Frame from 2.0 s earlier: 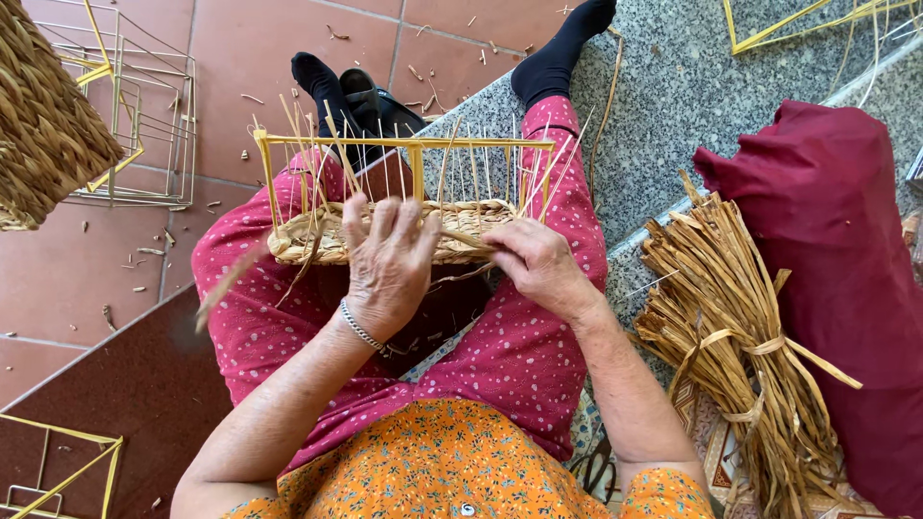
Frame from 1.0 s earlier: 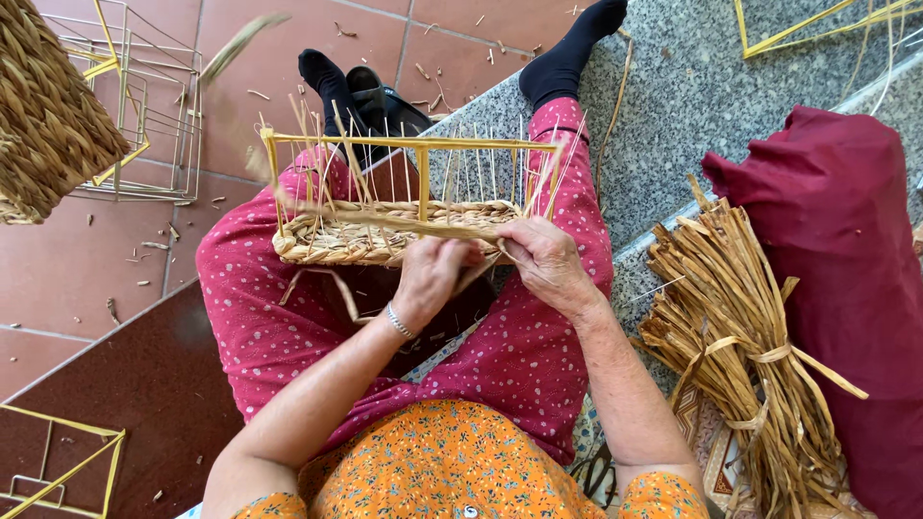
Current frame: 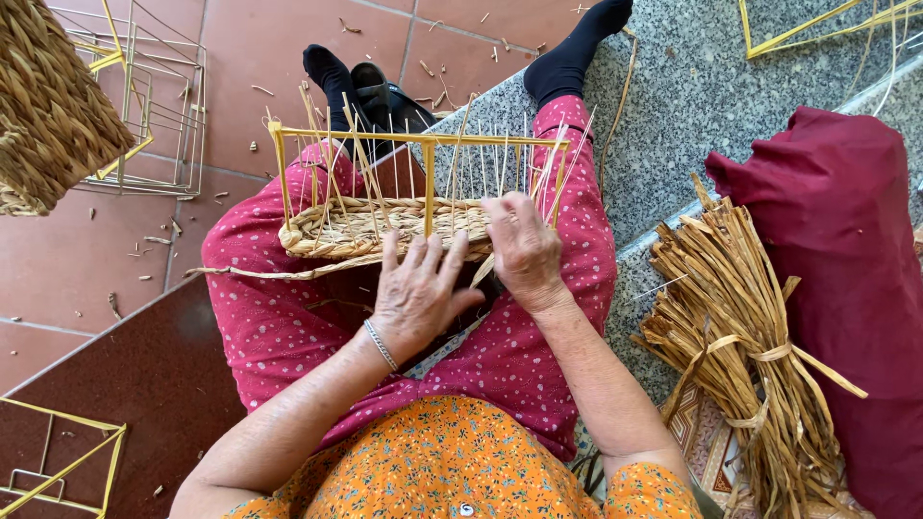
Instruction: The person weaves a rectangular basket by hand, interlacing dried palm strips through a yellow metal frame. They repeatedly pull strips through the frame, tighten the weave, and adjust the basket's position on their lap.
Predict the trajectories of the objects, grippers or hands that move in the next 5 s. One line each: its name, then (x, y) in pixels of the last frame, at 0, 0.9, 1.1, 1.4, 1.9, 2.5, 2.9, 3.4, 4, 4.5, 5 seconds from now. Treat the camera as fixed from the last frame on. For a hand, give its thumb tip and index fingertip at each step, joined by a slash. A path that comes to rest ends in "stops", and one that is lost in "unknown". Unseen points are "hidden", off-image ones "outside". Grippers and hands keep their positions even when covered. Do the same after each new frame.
woven basket on yellow metal frame: (415, 211) (417, 210) (418, 210) (423, 209) (423, 207) (429, 205) (453, 201) (448, 206) (426, 208) stops
dried palm strip: hidden hidden hidden hidden hidden hidden hidden (611, 331) (347, 254) (356, 224) (358, 227)
left hand: (469, 293)/(457, 241) (460, 244)/(457, 237) (472, 214)/(469, 210) (446, 257)/(471, 268) (416, 258)/(417, 248) (315, 239)/(295, 231) (358, 237)/(350, 227) (480, 281)/(492, 264) (273, 259)/(265, 212) (477, 244)/(474, 239) (419, 273)/(421, 258)
right hand: (492, 223)/(492, 202) (498, 241)/(489, 228) (494, 238)/(487, 226) (483, 233)/(481, 226) (480, 227)/(486, 229) (681, 247)/(682, 244) (736, 283)/(737, 282) (511, 322)/(517, 312) (490, 235)/(494, 222) (498, 253)/(499, 247) (492, 221)/(478, 208)

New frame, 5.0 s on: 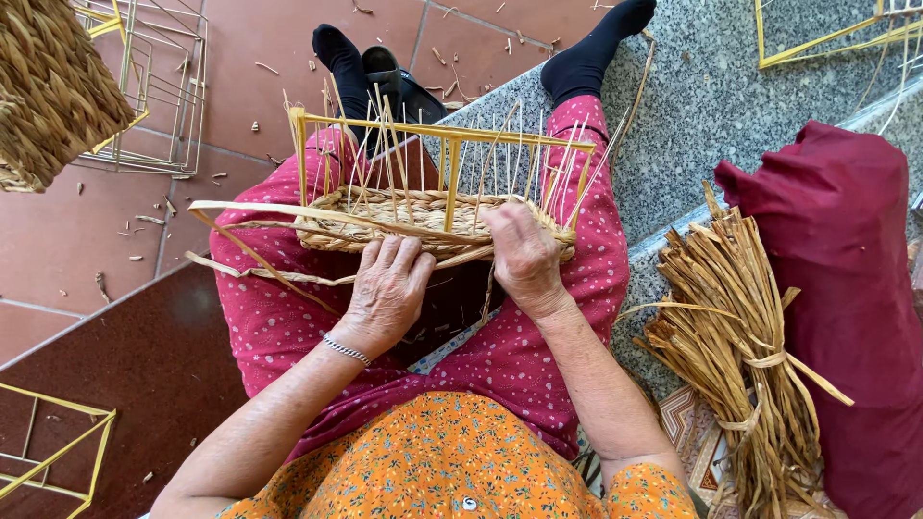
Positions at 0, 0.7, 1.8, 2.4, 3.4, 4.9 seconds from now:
dried palm strip: (361, 223) (338, 231) (332, 256) (346, 218) (374, 242) (465, 167)
left hand: (421, 274)/(425, 258) (456, 280)/(470, 253) (431, 243)/(440, 220) (456, 248)/(456, 237) (363, 237)/(349, 224) (435, 212)/(424, 210)
right hand: (499, 225)/(486, 211) (487, 247)/(486, 234) (469, 238)/(478, 239) (475, 224)/(482, 227) (453, 241)/(451, 229) (464, 222)/(462, 209)

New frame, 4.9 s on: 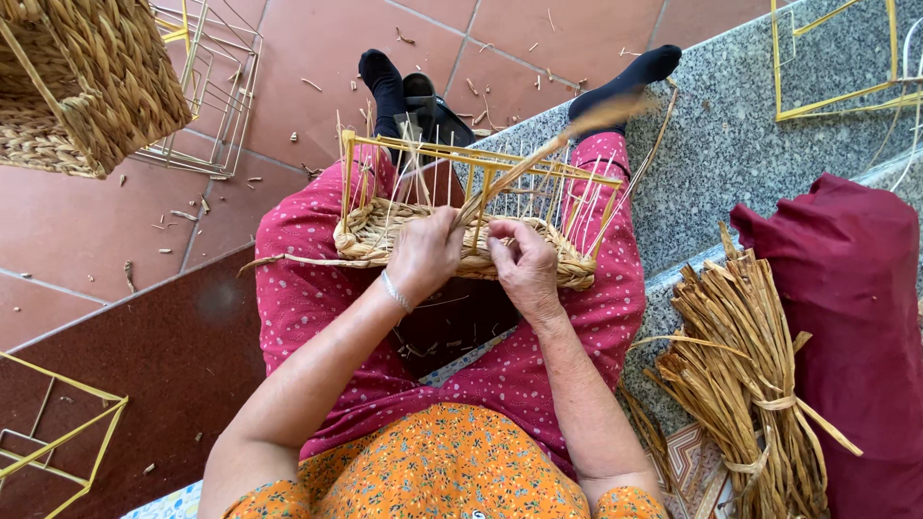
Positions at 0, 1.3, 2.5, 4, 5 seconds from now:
woven basket on yellow metal frame: (470, 219) (467, 221) (490, 206) (530, 211) (530, 211)
dried palm strip: (498, 187) (395, 263) (379, 252) hidden hidden
dried palm strip: hidden hidden hidden (648, 362) (485, 312)
left hand: (464, 227)/(453, 225) (347, 253)/(353, 243) (382, 277)/(307, 211) (567, 362)/(585, 329) (479, 297)/(489, 290)
right hand: (492, 239)/(492, 227) (552, 271)/(603, 243) (541, 249)/(547, 232) (591, 346)/(601, 344) (490, 335)/(481, 328)

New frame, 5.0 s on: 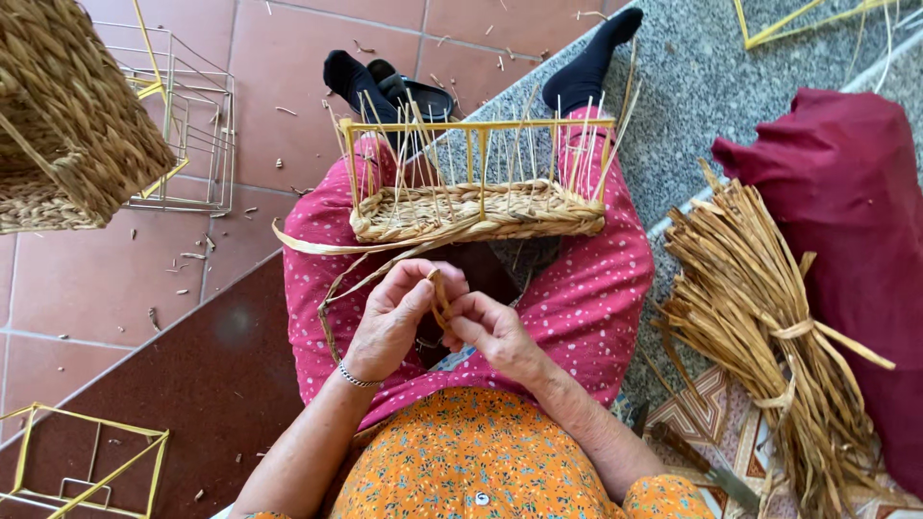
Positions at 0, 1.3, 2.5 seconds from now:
dried palm strip: (441, 298) (364, 254) (367, 239)
left hand: (425, 284)/(436, 276) (438, 264)/(442, 240) (428, 221)/(432, 223)
right hand: (455, 321)/(446, 316) (465, 218)/(462, 209) (465, 222)/(457, 213)

